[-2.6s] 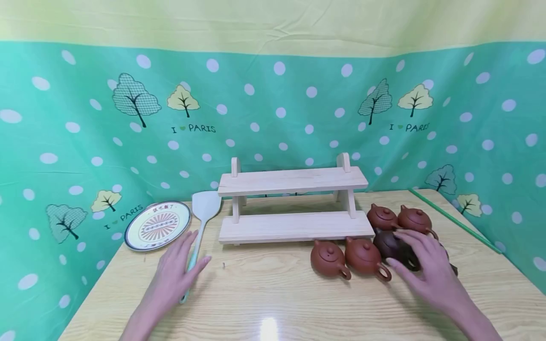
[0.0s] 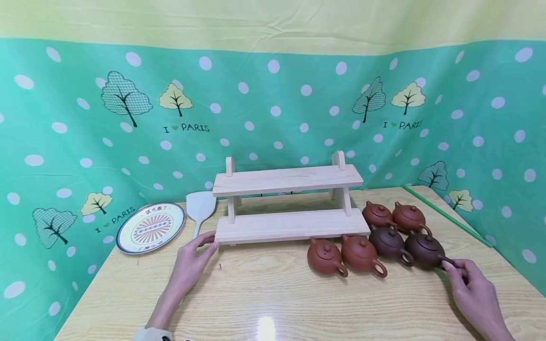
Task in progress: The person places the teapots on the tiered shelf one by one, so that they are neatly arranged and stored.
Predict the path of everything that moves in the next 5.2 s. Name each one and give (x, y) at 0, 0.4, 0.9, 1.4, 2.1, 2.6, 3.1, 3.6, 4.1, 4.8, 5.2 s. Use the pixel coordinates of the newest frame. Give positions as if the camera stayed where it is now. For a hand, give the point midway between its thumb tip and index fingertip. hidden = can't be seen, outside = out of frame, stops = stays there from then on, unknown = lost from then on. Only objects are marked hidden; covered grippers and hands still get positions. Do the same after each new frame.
dark brown clay teapot: (425, 250) (427, 244) (422, 237) (410, 228) (390, 219) (373, 214) (358, 209) (344, 204) (332, 199) (316, 192) (308, 187)
right hand: (450, 266) (453, 263) (449, 256) (437, 248) (412, 235) (396, 229) (380, 222) (364, 215) (352, 210) (335, 201) (326, 196)

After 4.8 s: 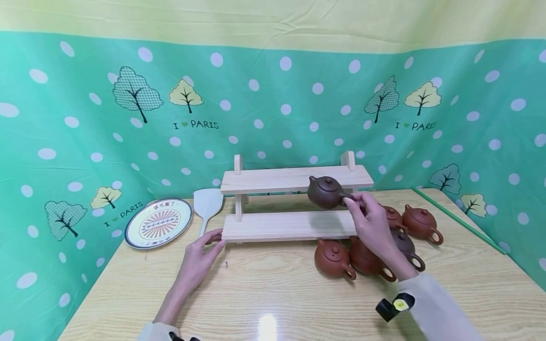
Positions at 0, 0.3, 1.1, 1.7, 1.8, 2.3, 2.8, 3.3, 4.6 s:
dark brown clay teapot: (326, 192) (317, 188) (298, 183) (287, 178) (286, 177) (279, 175) (275, 174) stops
right hand: (345, 203) (336, 198) (314, 189) (302, 184) (300, 183) (293, 181) (286, 179) (290, 178) (365, 209)

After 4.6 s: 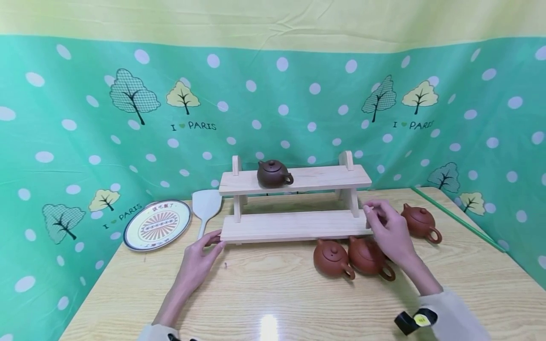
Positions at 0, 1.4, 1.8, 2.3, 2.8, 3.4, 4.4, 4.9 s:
right hand: (363, 209) (409, 244) (420, 247) (423, 254) (417, 260) stops

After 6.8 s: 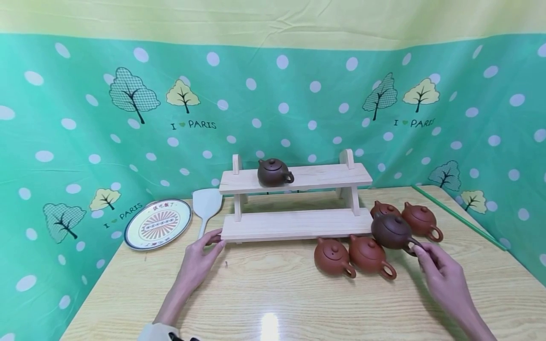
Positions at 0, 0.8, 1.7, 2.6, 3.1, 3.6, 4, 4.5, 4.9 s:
dark brown clay teapot: (392, 232) (371, 219) (350, 206) (335, 191) (326, 186) (318, 180) (314, 177) (311, 173) (309, 171)
right hand: (415, 251) (394, 237) (371, 222) (354, 205) (346, 199) (336, 190) (331, 186) (327, 182) (325, 180)

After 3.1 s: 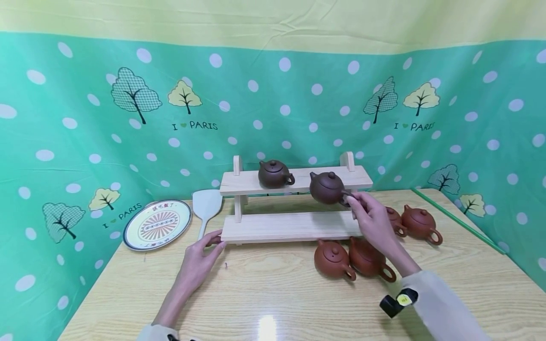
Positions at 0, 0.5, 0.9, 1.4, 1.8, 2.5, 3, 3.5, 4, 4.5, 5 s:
dark brown clay teapot: (327, 188) (319, 181) (315, 178) (312, 175) stops
right hand: (347, 201) (337, 192) (332, 188) (328, 184) (325, 182) (323, 181) (324, 180) (343, 188) (361, 208) (379, 227) (390, 243)

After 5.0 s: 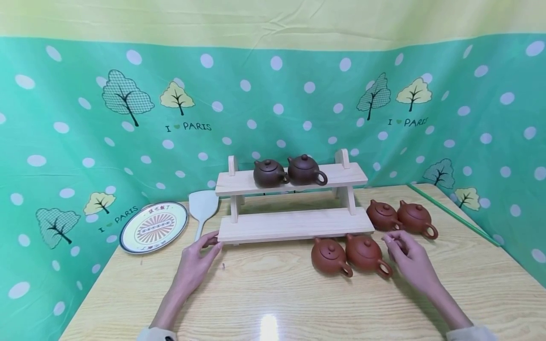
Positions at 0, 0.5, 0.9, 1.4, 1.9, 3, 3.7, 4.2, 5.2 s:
reddish-brown clay teapot: (363, 254) (363, 254) (363, 254) (364, 254) (364, 254) (363, 253) (364, 252) (365, 253) (364, 239)
right hand: (385, 239) (390, 254) (387, 264) (382, 271) (382, 272) (383, 269) (385, 267) (386, 266) (386, 253)

